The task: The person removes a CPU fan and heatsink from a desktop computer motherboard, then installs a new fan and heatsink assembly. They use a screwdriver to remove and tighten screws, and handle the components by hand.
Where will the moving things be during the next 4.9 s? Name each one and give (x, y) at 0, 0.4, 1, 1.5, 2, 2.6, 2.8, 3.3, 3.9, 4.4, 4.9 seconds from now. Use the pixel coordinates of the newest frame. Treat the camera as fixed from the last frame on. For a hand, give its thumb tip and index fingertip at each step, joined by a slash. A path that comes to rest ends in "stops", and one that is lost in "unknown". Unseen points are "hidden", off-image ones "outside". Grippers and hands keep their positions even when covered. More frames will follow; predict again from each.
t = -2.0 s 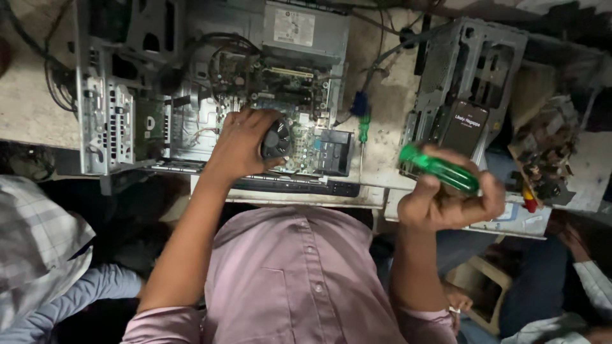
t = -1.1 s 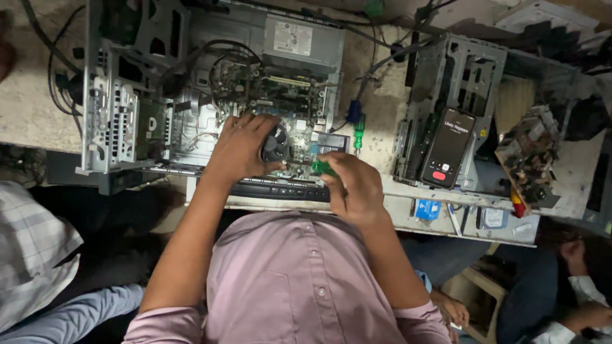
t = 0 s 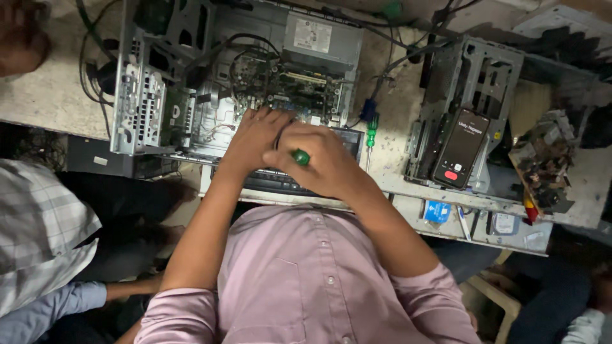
CPU fan and heatsink assembly: (281, 136) (287, 140) (287, 146) (280, 132) (252, 139) (242, 130) (242, 128) (242, 129) (236, 131) (243, 125) (249, 123)
long green-handled screwdriver: (300, 157) (308, 152) (319, 144) (315, 137) (414, 138) (366, 145) (366, 138) (363, 142) stops
left hand: (288, 155)/(293, 115) (295, 162)/(292, 117) (292, 168)/(293, 122) (293, 153)/(276, 106) (262, 154)/(234, 115) (257, 146)/(219, 115) (259, 144)/(220, 114) (256, 145)/(218, 115) (254, 146)/(212, 114) (258, 139)/(220, 112) (261, 137)/(225, 107)
right hand: (274, 166)/(295, 162) (307, 161)/(311, 150) (294, 152)/(316, 154) (300, 143)/(316, 119) (449, 154)/(449, 160) (358, 173)/(372, 174) (361, 175)/(362, 159) (353, 162)/(353, 158) (263, 156)/(263, 151) (271, 150)/(268, 147) (270, 150)/(270, 150)

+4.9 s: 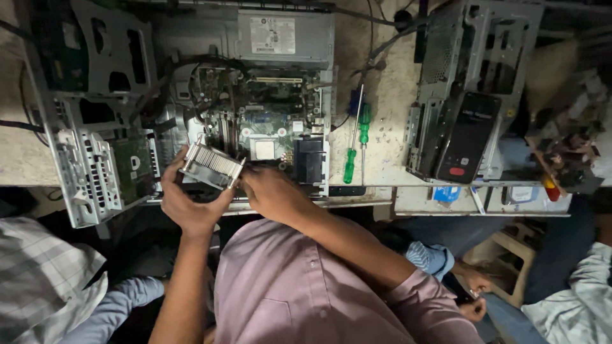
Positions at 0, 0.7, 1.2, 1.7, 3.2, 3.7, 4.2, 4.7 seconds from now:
CPU fan and heatsink assembly: (213, 167) (211, 163) (214, 159) (216, 163) (213, 177) (210, 178) (207, 179) (197, 178)
left hand: (232, 177)/(181, 158) (234, 173)/(179, 156) (235, 168)/(181, 151) (237, 171)/(184, 153) (233, 186)/(181, 167) (232, 190)/(175, 173) (227, 192)/(172, 174) (221, 186)/(160, 173)
right hand: (245, 186)/(246, 184) (240, 183)/(241, 176) (239, 190)/(244, 185) (248, 191)/(255, 191) (243, 190)/(237, 189) (240, 205)/(232, 183) (235, 208)/(219, 185) (239, 192)/(242, 182)

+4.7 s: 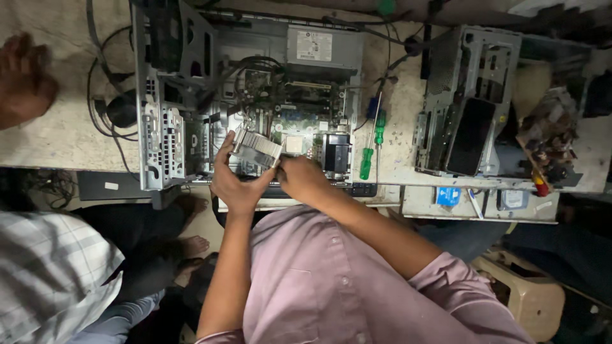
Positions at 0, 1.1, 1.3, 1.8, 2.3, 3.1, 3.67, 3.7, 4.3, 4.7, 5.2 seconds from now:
CPU fan and heatsink assembly: (256, 150) (259, 147) (259, 147) (260, 145) (263, 145) (269, 146) stops
left hand: (273, 159)/(229, 142) (275, 158)/(233, 142) (274, 156)/(235, 142) (275, 156)/(235, 140) (279, 158)/(238, 139) (284, 158)/(245, 137) (282, 155)/(242, 139) stops
right hand: (279, 174)/(281, 167) (280, 167)/(283, 164) (281, 167)/(281, 162) (281, 165)/(283, 164) (287, 168)/(285, 170) (286, 174)/(288, 169) (289, 170)/(288, 168) (290, 169)/(288, 168) (287, 170)/(286, 169) (287, 162)/(287, 159) (287, 164)/(287, 161)

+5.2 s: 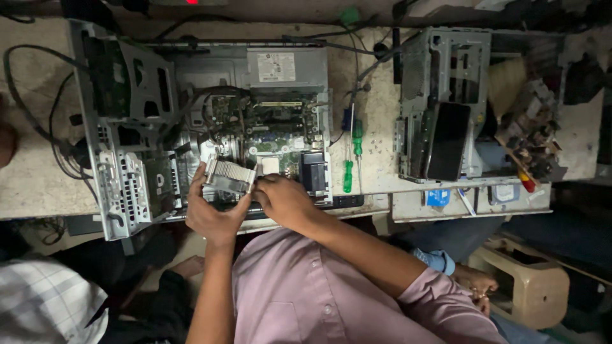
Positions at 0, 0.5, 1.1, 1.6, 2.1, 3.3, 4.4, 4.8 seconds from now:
right hand: (257, 194)/(257, 191) (337, 151)/(335, 144) (335, 153)/(334, 150) (335, 151)/(337, 152) (336, 153)/(337, 154) (338, 145)/(337, 142) (265, 194)/(261, 190) (263, 196)/(266, 192)

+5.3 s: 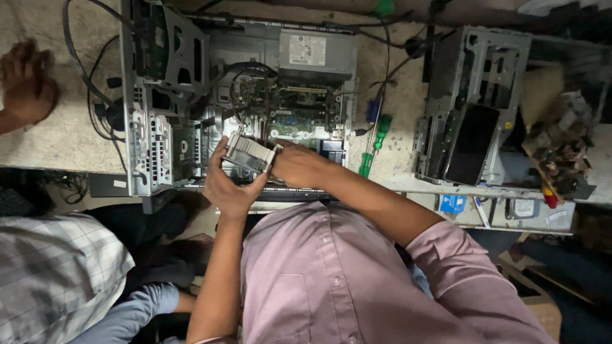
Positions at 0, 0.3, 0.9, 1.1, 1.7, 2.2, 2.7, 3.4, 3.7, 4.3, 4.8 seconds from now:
CPU fan and heatsink assembly: (250, 155) (248, 155) (249, 157) (247, 158) (252, 150) (257, 150) (248, 152) (253, 144) stops
left hand: (265, 164)/(224, 146) (264, 165)/(220, 147) (263, 168)/(220, 148) (265, 168)/(221, 148) (268, 161)/(229, 142) (273, 162)/(233, 142) (266, 168)/(223, 150) (270, 155)/(228, 138) (277, 145)/(234, 134) (275, 149)/(230, 132) (274, 147)/(228, 133)
right hand: (278, 173)/(273, 170) (282, 174)/(278, 170) (286, 176)/(283, 172) (275, 177)/(270, 170) (359, 168)/(362, 166) (289, 164)/(291, 149) (277, 179)/(273, 168) (272, 171)/(271, 171) (277, 175)/(283, 168) (272, 181)/(268, 166) (272, 187)/(263, 165)

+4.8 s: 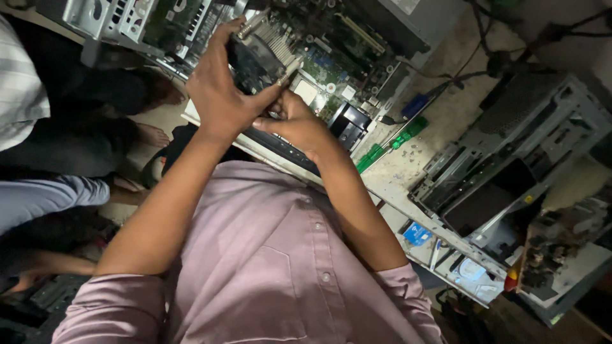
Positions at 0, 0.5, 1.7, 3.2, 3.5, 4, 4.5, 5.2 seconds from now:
CPU fan and heatsink assembly: (264, 55) (262, 57) (266, 61) (272, 59) (320, 89) (378, 184) (394, 181) (397, 173)
left hand: (282, 77)/(236, 18) (282, 78)/(236, 17) (282, 86)/(240, 35) (293, 85)/(246, 25) (341, 122)/(307, 54) (314, 87)/(310, 52) (278, 84)/(263, 60) (271, 65)/(239, 36)
right hand: (253, 124)/(256, 91) (253, 124)/(254, 97) (259, 128)/(281, 107) (284, 121)/(316, 92) (314, 132)/(359, 108) (387, 207)/(386, 190) (406, 201)/(390, 199) (408, 205)/(399, 200)

